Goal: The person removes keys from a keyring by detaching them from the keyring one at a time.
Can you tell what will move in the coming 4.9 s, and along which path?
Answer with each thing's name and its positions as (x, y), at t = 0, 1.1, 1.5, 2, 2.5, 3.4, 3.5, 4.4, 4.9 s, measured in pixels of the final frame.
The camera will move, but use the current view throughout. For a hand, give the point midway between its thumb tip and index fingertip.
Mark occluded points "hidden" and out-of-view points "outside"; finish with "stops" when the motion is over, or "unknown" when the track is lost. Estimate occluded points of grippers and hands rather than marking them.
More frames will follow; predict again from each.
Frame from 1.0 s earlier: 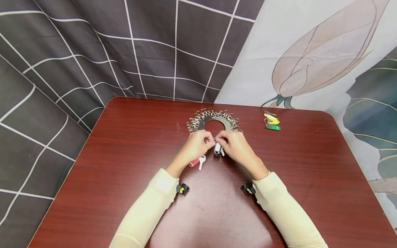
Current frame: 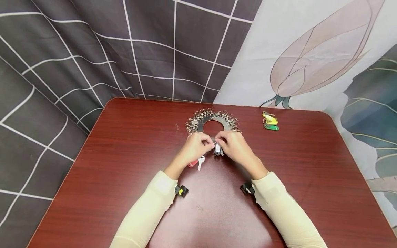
key with black tag: (218, 149) (224, 142) (231, 137) (239, 132) (254, 127) hidden hidden hidden hidden
left hand: (216, 146) (216, 153) (217, 156) (217, 154) (212, 149) (202, 152) (201, 152) (197, 154) (199, 154)
right hand: (218, 140) (225, 134) (233, 128) (242, 124) (257, 118) (275, 125) (276, 126) (274, 128) (272, 130)

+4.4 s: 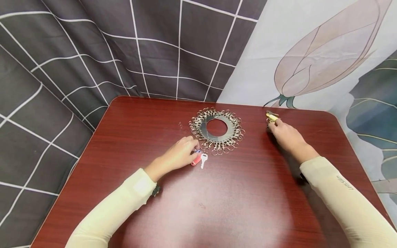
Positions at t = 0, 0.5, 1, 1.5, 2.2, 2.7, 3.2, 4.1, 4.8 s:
key with red tag: (200, 161) (200, 161) (200, 161) (203, 160) (204, 161) (205, 161) (208, 161) (215, 156) (215, 154)
key with blue tag: (197, 152) (197, 152) (197, 152) (199, 153) hidden hidden (200, 160) stops
left hand: (201, 153) (202, 153) (203, 156) (203, 155) (205, 157) (205, 154) (209, 152) (210, 146) (209, 148)
right hand: (277, 128) (276, 130) (252, 140) (218, 152) (213, 156) (214, 153) (213, 151) (214, 149) (214, 147)

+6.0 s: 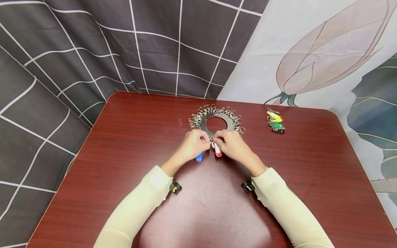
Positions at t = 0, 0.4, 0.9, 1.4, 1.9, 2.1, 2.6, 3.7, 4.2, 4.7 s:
key with red tag: (217, 149) (217, 149) (218, 149) (218, 149) (220, 149) (219, 149) (219, 149) (219, 148) (229, 142) (240, 135)
left hand: (211, 144) (213, 143) (214, 143) (214, 142) (214, 144) (214, 145) (215, 143) (214, 143) (213, 149) (211, 153)
right hand: (216, 140) (216, 141) (216, 140) (217, 140) (218, 139) (218, 140) (217, 140) (218, 139) (226, 132) (242, 126)

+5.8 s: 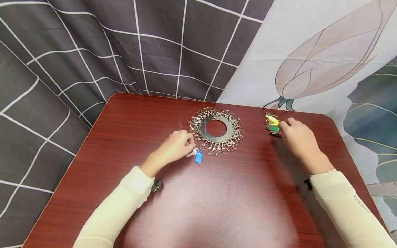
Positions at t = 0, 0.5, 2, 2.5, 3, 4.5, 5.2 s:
key with blue tag: (197, 156) (197, 156) (199, 158) (200, 158) (201, 157) (211, 153) (211, 158)
left hand: (195, 146) (189, 143) (204, 148) (202, 149) (202, 148) (210, 146) (211, 146)
right hand: (287, 128) (279, 132) (262, 136) unknown

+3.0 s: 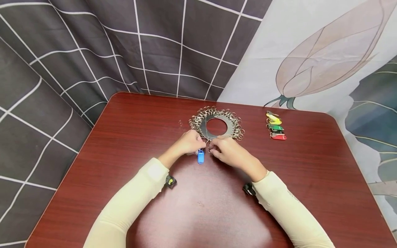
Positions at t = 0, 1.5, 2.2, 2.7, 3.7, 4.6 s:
key with blue tag: (201, 156) (210, 152) (211, 157) (213, 151) stops
left hand: (202, 147) (210, 145) stops

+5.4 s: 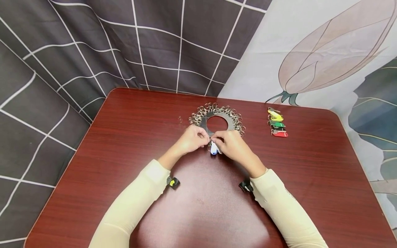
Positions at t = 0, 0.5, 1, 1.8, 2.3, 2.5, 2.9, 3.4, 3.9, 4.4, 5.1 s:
key with blue tag: (215, 148) (215, 147) (215, 147) (216, 146) (216, 146) (216, 146) (216, 147) (215, 146) (217, 145) (225, 138) (238, 133)
left hand: (211, 142) (212, 142) (213, 141) (213, 140) (213, 140) (212, 141) (213, 142) (213, 143) (213, 143) (208, 147) (205, 150)
right hand: (214, 139) (216, 138) (214, 139) (215, 138) (215, 137) (215, 137) (215, 138) (215, 138) (216, 136) (226, 129) (240, 124)

